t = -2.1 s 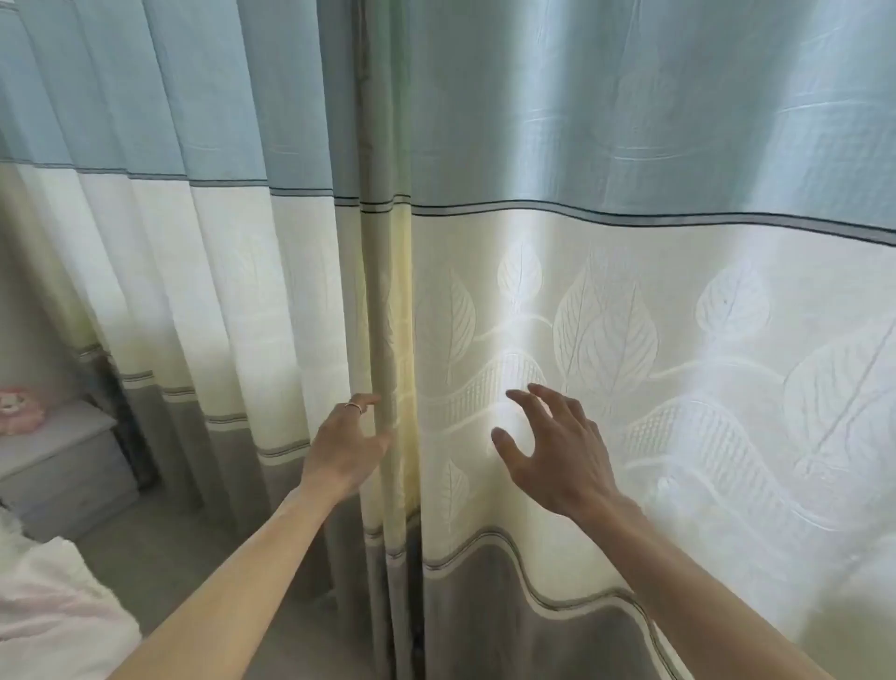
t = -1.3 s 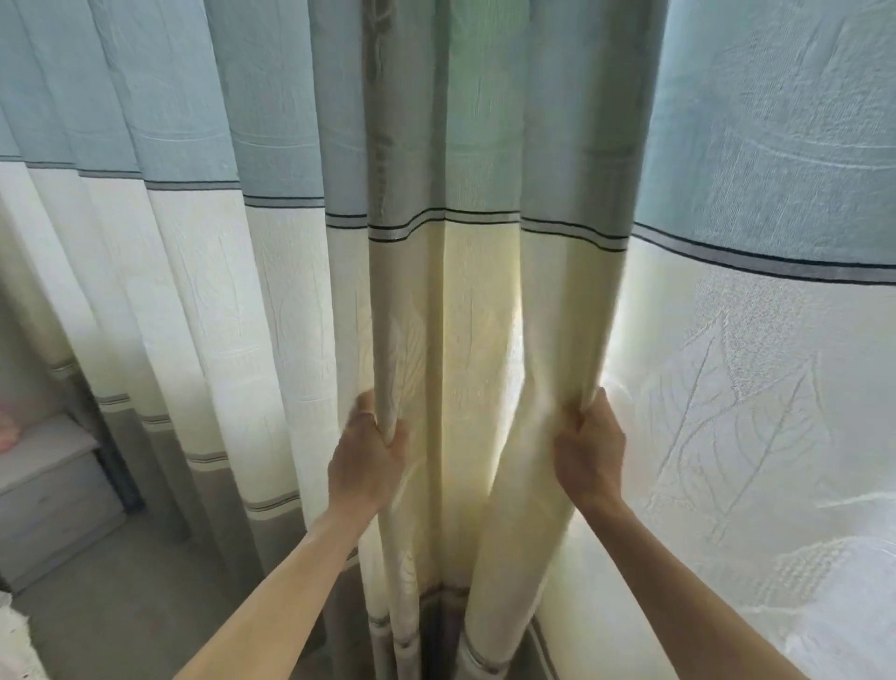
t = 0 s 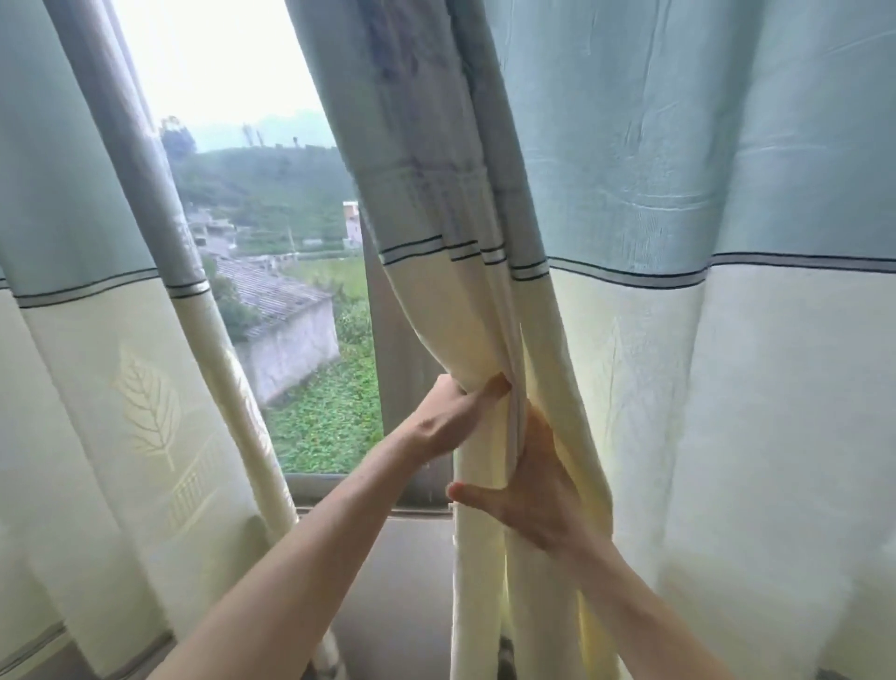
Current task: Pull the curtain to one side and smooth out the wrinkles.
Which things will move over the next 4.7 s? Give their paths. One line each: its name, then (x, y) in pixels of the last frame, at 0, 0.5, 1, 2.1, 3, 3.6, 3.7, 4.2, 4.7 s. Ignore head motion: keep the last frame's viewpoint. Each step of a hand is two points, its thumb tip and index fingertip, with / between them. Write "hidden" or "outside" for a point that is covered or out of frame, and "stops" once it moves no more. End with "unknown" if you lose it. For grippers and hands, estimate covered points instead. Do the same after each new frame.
blue and cream striped curtain: (623, 336) (754, 341) outside outside outside outside outside outside outside
left hand: (512, 378)/(513, 371) (596, 348)/(580, 375) (816, 316)/(805, 354) outside outside outside outside outside outside
right hand: (449, 486)/(513, 391) (608, 478)/(651, 429) (839, 448)/(853, 471) outside outside outside outside outside outside

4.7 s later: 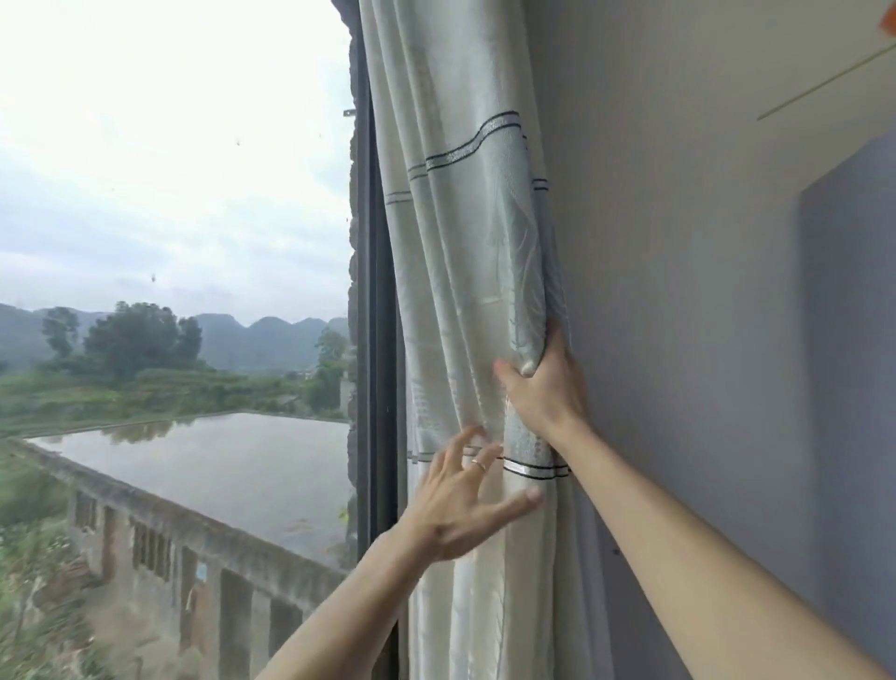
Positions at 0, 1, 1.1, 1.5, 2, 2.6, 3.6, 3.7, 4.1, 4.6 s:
blue and cream striped curtain: (483, 372) (476, 337) (484, 333) (497, 334) (478, 372) (450, 394) (451, 352) (456, 350) (488, 353) (467, 436)
left hand: (538, 491)/(504, 439) (462, 291)/(452, 253) (465, 289)/(458, 256) (492, 293)/(487, 271) (466, 318)/(458, 285) (433, 379)/(429, 381) (439, 312)/(424, 281) (442, 314)/(430, 284) (469, 355)/(475, 325) (465, 504)/(450, 457)
right hand: (500, 359)/(534, 319) (500, 302)/(489, 261) (504, 297)/(499, 261) (522, 312)/(514, 279) (498, 323)/(506, 293) (472, 385)/(498, 377) (464, 318)/(475, 282) (468, 319)/(478, 284) (504, 328)/(510, 300) (487, 521)/(498, 468)

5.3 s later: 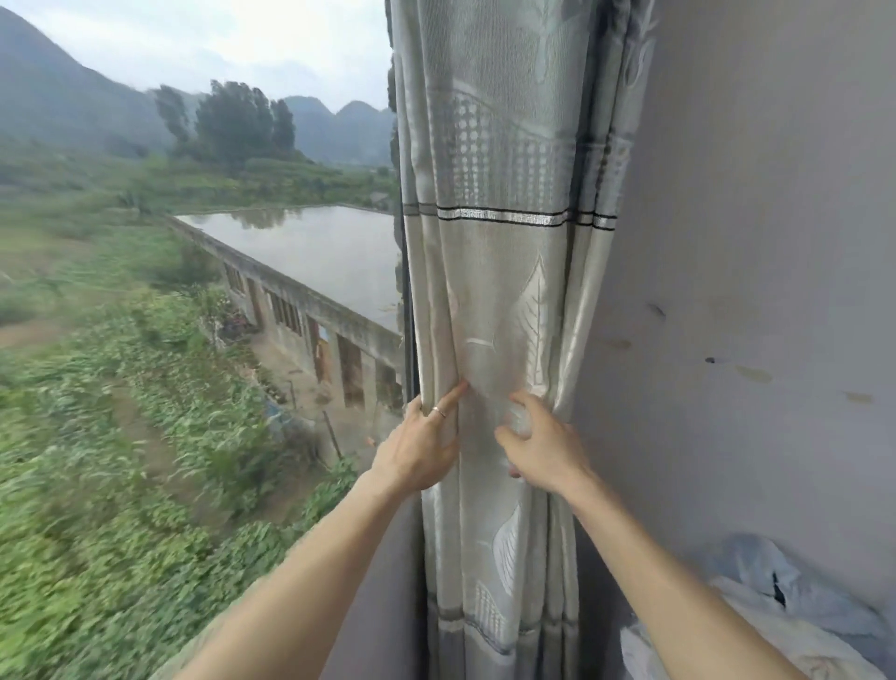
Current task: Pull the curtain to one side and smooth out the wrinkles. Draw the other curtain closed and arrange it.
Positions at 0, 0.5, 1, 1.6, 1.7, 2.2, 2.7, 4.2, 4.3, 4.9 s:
blue and cream striped curtain: (497, 287) (495, 357) hidden hidden hidden hidden hidden hidden hidden hidden
left hand: (458, 433)/(466, 377) (213, 614)/(229, 586) unknown
right hand: (497, 423)/(504, 395) (283, 591)/(256, 547) unknown

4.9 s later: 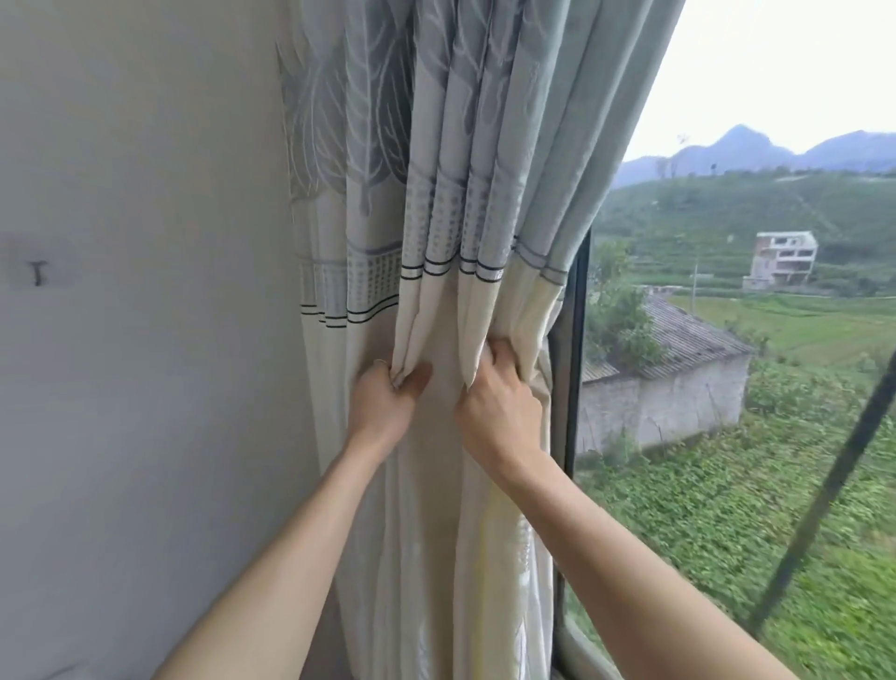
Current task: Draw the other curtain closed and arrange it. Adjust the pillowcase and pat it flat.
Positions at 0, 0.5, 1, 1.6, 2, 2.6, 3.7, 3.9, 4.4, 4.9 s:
blue and cream striped curtain: (434, 322) (382, 297) (383, 317) (429, 277) (440, 216) (408, 210) (397, 353) (407, 385) (436, 431) (436, 431)
left hand: (427, 365)/(411, 385) (361, 320)/(357, 329) (362, 348)/(362, 350) (412, 211)/(345, 179) (432, 97)/outside (352, 116)/(349, 58) (396, 484)/(400, 434) (405, 556)/(414, 495) outside unknown
right hand: (464, 369)/(468, 325) (391, 324)/(387, 291) (393, 363)/(394, 331) (396, 314)/(416, 278) (485, 133)/(555, 41) (416, 105)/(437, 47) (431, 496)/(430, 435) (458, 565)/(461, 499) outside outside

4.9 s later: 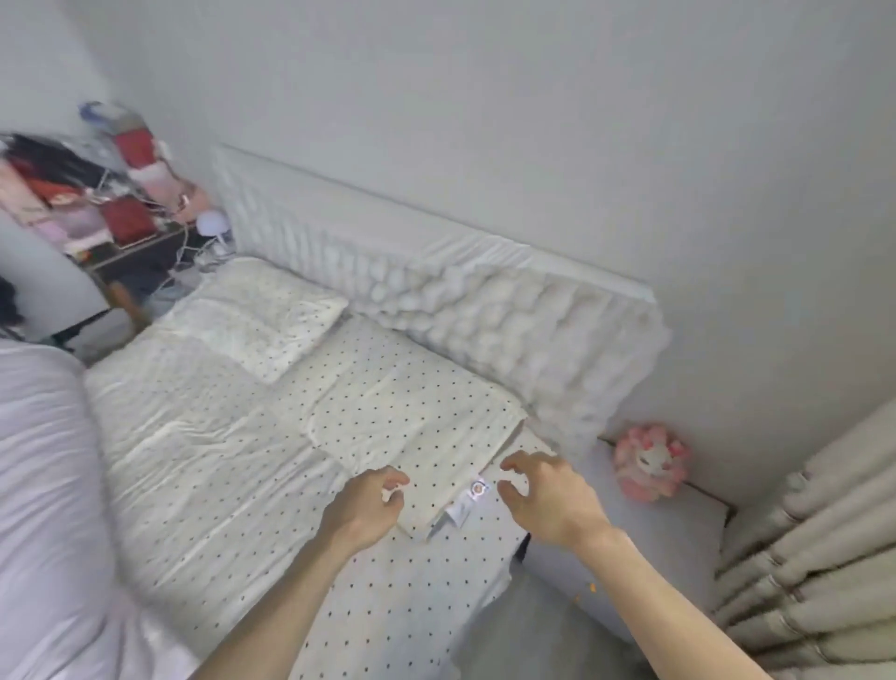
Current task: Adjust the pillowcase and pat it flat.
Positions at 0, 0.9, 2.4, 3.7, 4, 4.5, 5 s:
polka-dot duvet with lilac underside: (49, 519) (49, 519) outside (320, 435) (329, 423) (220, 427) (220, 427)
left hand: (399, 490)/(410, 481) outside outside (517, 379)/(496, 392) (429, 417)/(410, 411) (291, 382)/(272, 376) (254, 356)/(237, 351)
right hand: (502, 476)/(500, 457) (149, 609)/(148, 597) outside (492, 349)/(495, 335) (482, 384)/(479, 365) (338, 342)/(337, 323) (287, 318)/(291, 303)

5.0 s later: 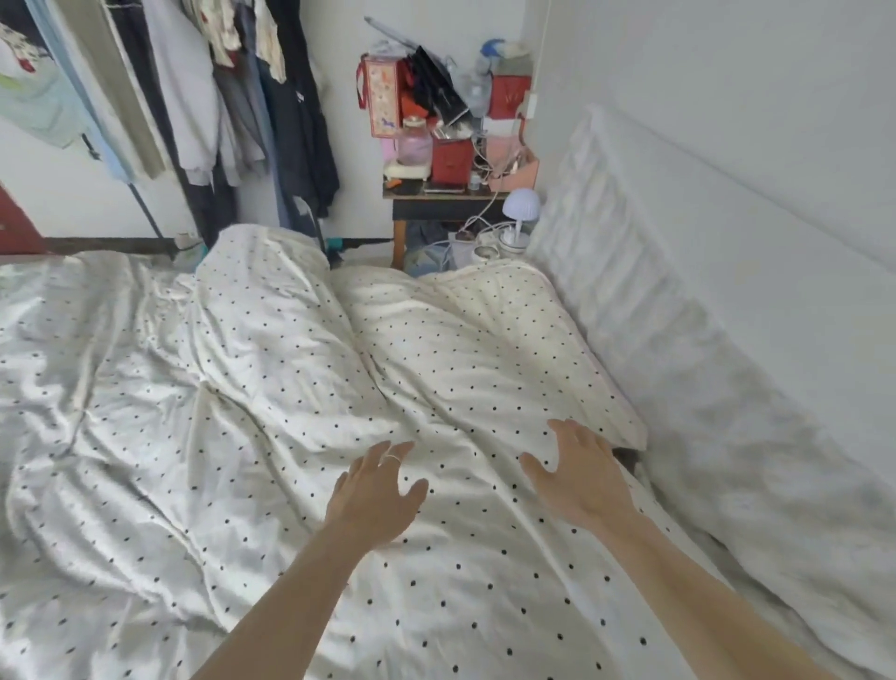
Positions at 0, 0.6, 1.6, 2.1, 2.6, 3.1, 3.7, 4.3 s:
polka-dot duvet with lilac underside: (266, 463) (310, 430) (255, 410) (330, 376) (410, 390) (444, 391) (449, 406) (407, 507)
left hand: (423, 477)/(409, 437) (447, 396)/(410, 418) (376, 366)/(367, 391) (447, 361)/(436, 344) (554, 382)/(527, 365) (544, 363)/(519, 371) (574, 486)/(555, 451) (503, 628)/(496, 571)
right hand: (524, 451)/(552, 415) (473, 496)/(462, 475) (427, 463)/(414, 458) (520, 253)/(508, 211) (559, 408)/(568, 401) (574, 422)/(586, 394) (621, 479)/(660, 459) (687, 605)/(710, 574)

